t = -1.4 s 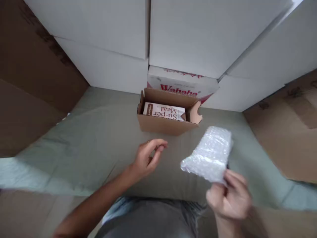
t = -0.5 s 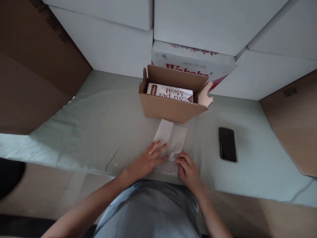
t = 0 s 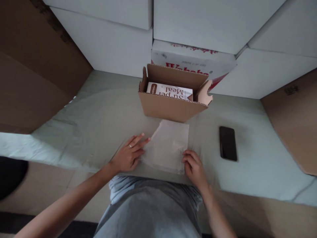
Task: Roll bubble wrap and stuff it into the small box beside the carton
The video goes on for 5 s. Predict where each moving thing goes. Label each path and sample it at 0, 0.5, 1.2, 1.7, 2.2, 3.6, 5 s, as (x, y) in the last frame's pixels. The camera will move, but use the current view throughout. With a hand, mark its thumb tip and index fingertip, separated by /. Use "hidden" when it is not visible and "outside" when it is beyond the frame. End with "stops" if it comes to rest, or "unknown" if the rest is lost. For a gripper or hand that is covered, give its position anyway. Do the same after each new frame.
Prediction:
bubble wrap sheet: (167, 147) (166, 151) (164, 150) (167, 148) (165, 142) (165, 140) (165, 139)
left hand: (139, 157)/(143, 155) (151, 145)/(150, 146) (160, 144)/(160, 129) (148, 166)/(159, 162) (148, 155)/(153, 151) (149, 161)/(151, 145) (146, 136)/(146, 128)
right hand: (188, 161)/(182, 163) (179, 150)/(171, 144) (171, 141)/(167, 132) (179, 157)/(174, 148) (185, 159)/(182, 158) (178, 158)/(177, 148) (182, 143)/(180, 137)

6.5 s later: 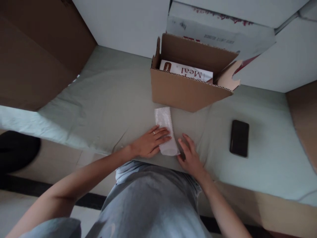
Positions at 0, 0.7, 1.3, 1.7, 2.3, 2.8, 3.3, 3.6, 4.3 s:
bubble wrap sheet: (166, 131) (167, 130) (167, 125) (166, 131) (169, 132) (168, 127) (167, 126) (175, 145) (225, 130)
left hand: (160, 149)/(172, 138) (167, 141)/(166, 142) (162, 128)/(166, 122) (159, 134)/(164, 134) (164, 140)/(168, 127) (165, 124)/(166, 119) (169, 130)/(164, 114) (172, 150)/(180, 128) (169, 136)/(181, 114)
right hand: (180, 153)/(177, 140) (177, 145)/(178, 136) (172, 140)/(166, 132) (172, 146)/(164, 142) (174, 138)/(172, 128) (172, 134)/(169, 122) (171, 135)/(170, 125) (177, 147)/(179, 132) (224, 134)/(227, 123)

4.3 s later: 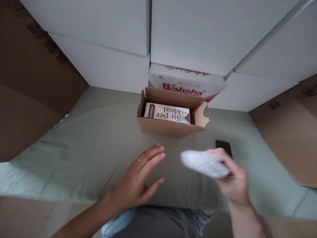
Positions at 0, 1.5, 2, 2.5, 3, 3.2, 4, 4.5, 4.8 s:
bubble wrap sheet: (205, 164) (191, 117) (197, 130) (189, 141) (189, 126) (190, 121) (192, 125) (233, 117) (212, 181)
small open brown cardboard box: (171, 116) (171, 116) (177, 124) (162, 138) (168, 121) stops
left hand: (158, 177)/(165, 156) (157, 122)/(162, 108) (150, 141)/(146, 125) (146, 154)/(152, 149) (146, 138)/(138, 121) (142, 142)/(131, 126) (163, 134)/(163, 133) (164, 129)/(165, 124) (164, 150)/(169, 145)
right hand: (205, 168)/(205, 158) (209, 115)/(193, 114) (192, 146)/(193, 137) (184, 159)/(179, 150) (190, 144)/(193, 131) (217, 130)/(217, 121) (198, 120)/(191, 119) (257, 148)/(260, 144) (227, 197)/(232, 190)

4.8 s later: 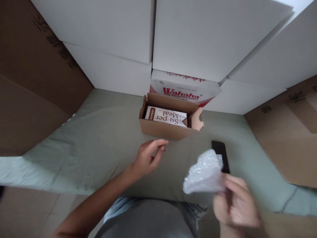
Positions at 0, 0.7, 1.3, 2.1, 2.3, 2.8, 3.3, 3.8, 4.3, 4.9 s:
bubble wrap sheet: (204, 173) (164, 162) (159, 163) (160, 166) (159, 163) (162, 168) (162, 162) (160, 159) stops
left hand: (163, 147)/(168, 142) (149, 168)/(152, 152) (140, 178)/(146, 173) (154, 167)/(152, 149) (157, 180)/(159, 161) (144, 199)/(153, 187) (144, 171)/(147, 170) (143, 166)/(144, 157) (144, 165)/(147, 157) (140, 172)/(149, 165)
right hand: (216, 187)/(219, 179) (178, 177)/(172, 179) (183, 177)/(178, 177) (172, 161)/(175, 149) (166, 175)/(166, 160) (176, 195)/(172, 180) (183, 177)/(185, 168) (183, 173)/(180, 164) (181, 171)/(177, 165) (178, 177)/(174, 170)

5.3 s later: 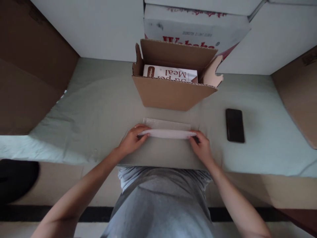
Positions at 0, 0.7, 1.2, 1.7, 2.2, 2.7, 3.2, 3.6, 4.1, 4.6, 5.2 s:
bubble wrap sheet: (167, 131) (167, 129) (158, 133) (165, 134) (166, 133) (165, 128) (166, 134) (165, 129) (165, 128) (217, 119) (209, 70)
left hand: (148, 134)/(152, 130) (147, 123)/(145, 114) (163, 154)/(171, 145) (160, 154)/(168, 148) (165, 145)/(163, 146) (165, 131)/(160, 140) (164, 141)/(164, 128) (163, 125)/(162, 119) (168, 134)/(160, 118) (185, 145)/(195, 111) (192, 97)/(170, 90)
right hand: (190, 137)/(188, 134) (186, 135)/(184, 129) (177, 148)/(176, 147) (176, 153)/(167, 149) (177, 149)/(175, 140) (171, 143)/(164, 134) (173, 140)/(171, 129) (169, 139)/(164, 129) (169, 140)/(169, 131) (214, 127)/(213, 119) (225, 63)/(218, 72)

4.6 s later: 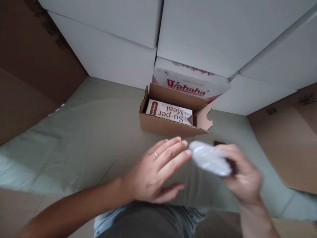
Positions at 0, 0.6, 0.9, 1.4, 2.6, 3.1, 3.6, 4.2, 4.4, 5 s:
bubble wrap sheet: (210, 159) (203, 114) (197, 123) (195, 132) (213, 147) (203, 136) (202, 120) (200, 120) (199, 120) (228, 149)
small open brown cardboard box: (173, 115) (173, 115) (173, 115) (173, 115) (186, 146) (178, 131) (182, 112) (183, 111) (181, 111) (179, 109)
left hand: (181, 184)/(193, 154) (190, 138)/(171, 124) (176, 136)/(171, 127) (162, 134)/(167, 133) (120, 147)/(137, 145) (127, 135)/(142, 123) (137, 112)/(148, 106) (168, 127)/(171, 118) (167, 124)/(168, 122) (169, 136)/(172, 128)
right hand: (207, 166)/(206, 158) (216, 112)/(210, 117) (203, 121)/(201, 126) (200, 131)/(196, 134) unknown

